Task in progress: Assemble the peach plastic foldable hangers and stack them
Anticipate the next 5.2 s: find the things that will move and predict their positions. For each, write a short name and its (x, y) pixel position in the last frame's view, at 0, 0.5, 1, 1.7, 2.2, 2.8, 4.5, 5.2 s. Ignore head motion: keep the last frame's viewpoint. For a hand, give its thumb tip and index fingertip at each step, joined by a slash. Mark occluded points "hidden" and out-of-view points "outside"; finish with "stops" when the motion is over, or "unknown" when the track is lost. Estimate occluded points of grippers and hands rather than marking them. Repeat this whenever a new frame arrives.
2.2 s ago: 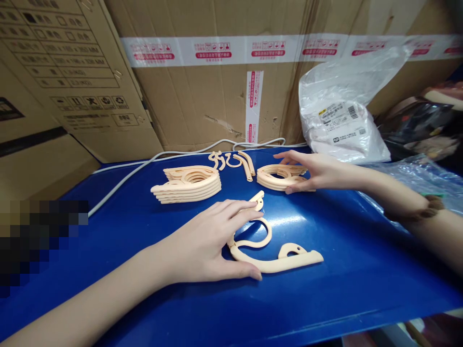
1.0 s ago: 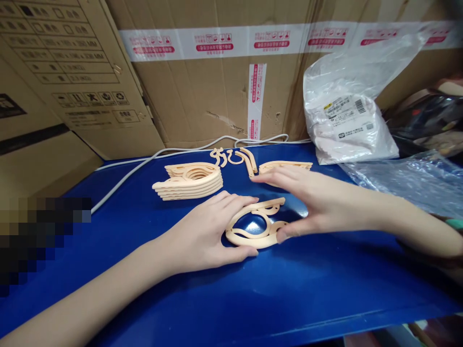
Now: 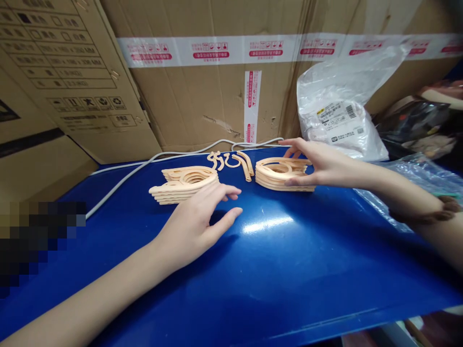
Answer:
stack of folded peach hangers: (282, 179) (282, 179) (282, 179) (280, 179) (280, 178) (279, 177) (283, 176) (292, 173)
left hand: (240, 210)/(241, 197) (240, 217)/(241, 214) (240, 219)/(241, 216) stops
right hand: (286, 183)/(278, 146) (286, 185)/(276, 153) (286, 186)/(275, 153) (285, 191)/(274, 154) (284, 192)/(273, 155) (282, 191)/(272, 155) (287, 190)/(274, 156) (287, 181)/(276, 150)

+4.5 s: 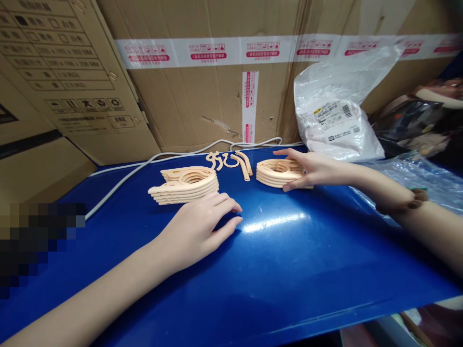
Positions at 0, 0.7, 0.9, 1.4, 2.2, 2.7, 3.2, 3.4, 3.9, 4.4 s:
stack of folded peach hangers: (281, 174) (290, 172) (290, 172) (292, 176) stops
long peach hanger arm: (242, 165) (242, 165) (242, 165) (242, 165) (243, 175) hidden hidden hidden hidden hidden
long peach hanger arm: (247, 161) (247, 161) (247, 161) (247, 161) (251, 172) hidden hidden hidden hidden hidden
small curved peach clip: (211, 160) (211, 160) (211, 160) (211, 160) (211, 160) (211, 160) (212, 164) (212, 166) (222, 183) (228, 191)
small curved peach clip: (218, 161) (218, 161) (218, 161) (218, 161) (216, 158) (219, 157) (221, 161) (222, 163) (229, 178) (236, 187)
left hand: (239, 219)/(240, 218) (239, 221)/(240, 219) (239, 220)/(240, 218) (241, 222)/(242, 220) (242, 225)/(243, 222) (244, 229)/(245, 226) (244, 230)/(246, 227) (245, 231)/(247, 227) (248, 236)/(249, 233) (239, 218)/(243, 212)
right hand: (285, 189)/(272, 155) (284, 180)/(274, 150) (285, 180)/(275, 150) (265, 171)/(257, 149) (217, 167)/(219, 158) (217, 170)/(218, 160) unknown

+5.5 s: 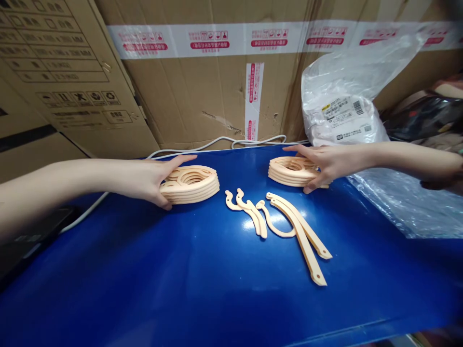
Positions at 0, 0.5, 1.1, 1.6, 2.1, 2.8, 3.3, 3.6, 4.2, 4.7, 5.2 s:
stack of folded peach hangers: (293, 173) (293, 172) (277, 169) (257, 163) (256, 160) (255, 158) (259, 160) stops
stack of folded peach hangers: (190, 185) (191, 185) (198, 175) (211, 163) (213, 161) (213, 160) (210, 162) stops
peach hanger hook: (275, 226) (275, 226) (275, 226) (275, 226) (275, 226) (275, 226) (275, 226) (275, 226) (275, 226) (234, 212) (235, 219)
long peach hanger arm: (301, 238) (301, 238) (301, 238) (301, 238) (301, 238) (301, 238) (301, 238) (292, 247) (251, 227) (246, 223) (244, 223)
left hand: (172, 201)/(194, 156) (175, 200)/(194, 154) (182, 192)/(204, 150) (199, 177)/(216, 143) (202, 175)/(217, 141) (204, 175)/(217, 138) (237, 201)/(250, 180) (248, 234)/(257, 216) (230, 223)/(239, 211) (232, 221)/(234, 219) (228, 218)/(228, 223)
right hand: (301, 189)/(285, 152) (298, 186)/(281, 152) (283, 182)/(265, 148) (266, 177)/(247, 144) (263, 171)/(244, 141) (263, 171)/(243, 140) unknown

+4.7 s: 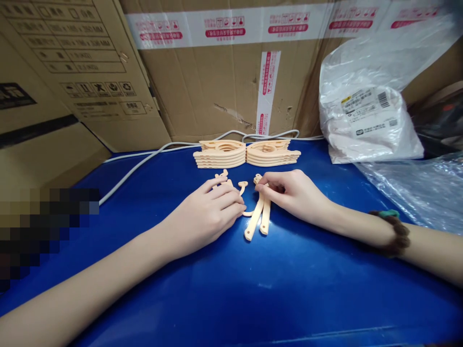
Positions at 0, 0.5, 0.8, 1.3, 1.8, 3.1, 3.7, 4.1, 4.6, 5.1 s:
peach hanger hook: (245, 204) (246, 211) (246, 204) (245, 180) (258, 185) (261, 182) (275, 172) (280, 154) (278, 160) (279, 160)
long peach hanger arm: (255, 216) (253, 216) (247, 219) (248, 218) (244, 228) (232, 225) (226, 224) (225, 223) (231, 216) (240, 200)
left hand: (243, 212)/(244, 210) (240, 209)/(239, 214) (238, 204)/(237, 209) (241, 212)/(256, 207) (249, 222)/(258, 214) (243, 216)/(246, 208) (249, 214)/(246, 208) (252, 198)/(239, 198) (251, 208)/(239, 211) (246, 206)/(241, 207)
right hand: (260, 187)/(261, 196) (257, 189)/(259, 198) (257, 193)/(260, 200) (254, 193)/(257, 208) (256, 186)/(258, 198) (268, 171)/(267, 152) (271, 166)/(267, 163) (270, 164)/(260, 172) (266, 168)/(268, 188) (267, 169)/(267, 156)

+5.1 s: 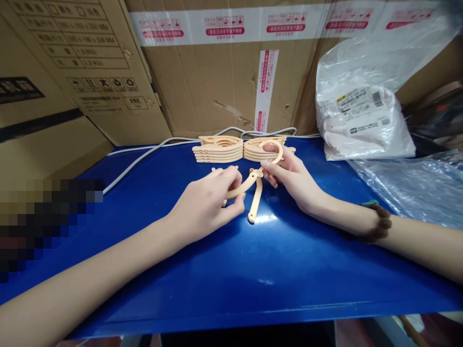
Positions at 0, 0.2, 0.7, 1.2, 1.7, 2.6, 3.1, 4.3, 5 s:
peach hanger hook: (272, 155) (273, 156) (271, 161) (267, 163) (261, 165) (264, 159) (263, 163) stops
long peach hanger arm: (234, 192) (234, 191) (233, 190) (236, 188) (241, 191) (236, 182) (237, 184) (218, 185) (218, 185)
left hand: (239, 196)/(234, 196) (241, 195)/(235, 193) (240, 192)/(227, 201) (242, 190)/(236, 199) (244, 193)/(242, 199) (239, 185)/(237, 194) (240, 187)/(237, 194) (241, 192)/(237, 189) (242, 193)/(245, 182)
right hand: (260, 162)/(261, 151) (261, 164)/(262, 147) (261, 170)/(263, 156) (258, 169)/(257, 148) (256, 171)/(245, 153) (258, 168)/(253, 152) (254, 171)/(248, 154) (250, 176)/(253, 156) (254, 173)/(250, 147)

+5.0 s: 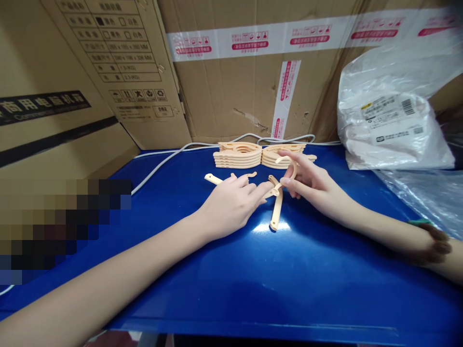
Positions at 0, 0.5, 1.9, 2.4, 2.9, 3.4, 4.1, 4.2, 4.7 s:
peach hanger hook: (288, 172) (287, 173) (260, 166) (257, 166) (263, 169) (266, 169) stops
long peach hanger arm: (241, 190) (241, 189) (237, 206) (236, 206) (240, 208) (238, 213) (243, 209) stops
long peach hanger arm: (278, 205) (278, 205) (273, 197) (277, 194) (279, 200) (283, 200) (286, 202) stops
left hand: (266, 199)/(268, 188) (267, 199)/(267, 189) (261, 187)/(256, 195) (265, 184)/(260, 188) (270, 186)/(267, 193) (269, 193)/(265, 193) (269, 196)/(263, 199) (269, 196)/(264, 199) (268, 196)/(266, 201)
right hand: (280, 180)/(275, 154) (285, 179)/(274, 157) (275, 195)/(269, 194) (281, 192)/(272, 192) (270, 204)/(275, 205) (273, 205)/(274, 205) (271, 208)/(276, 212) stops

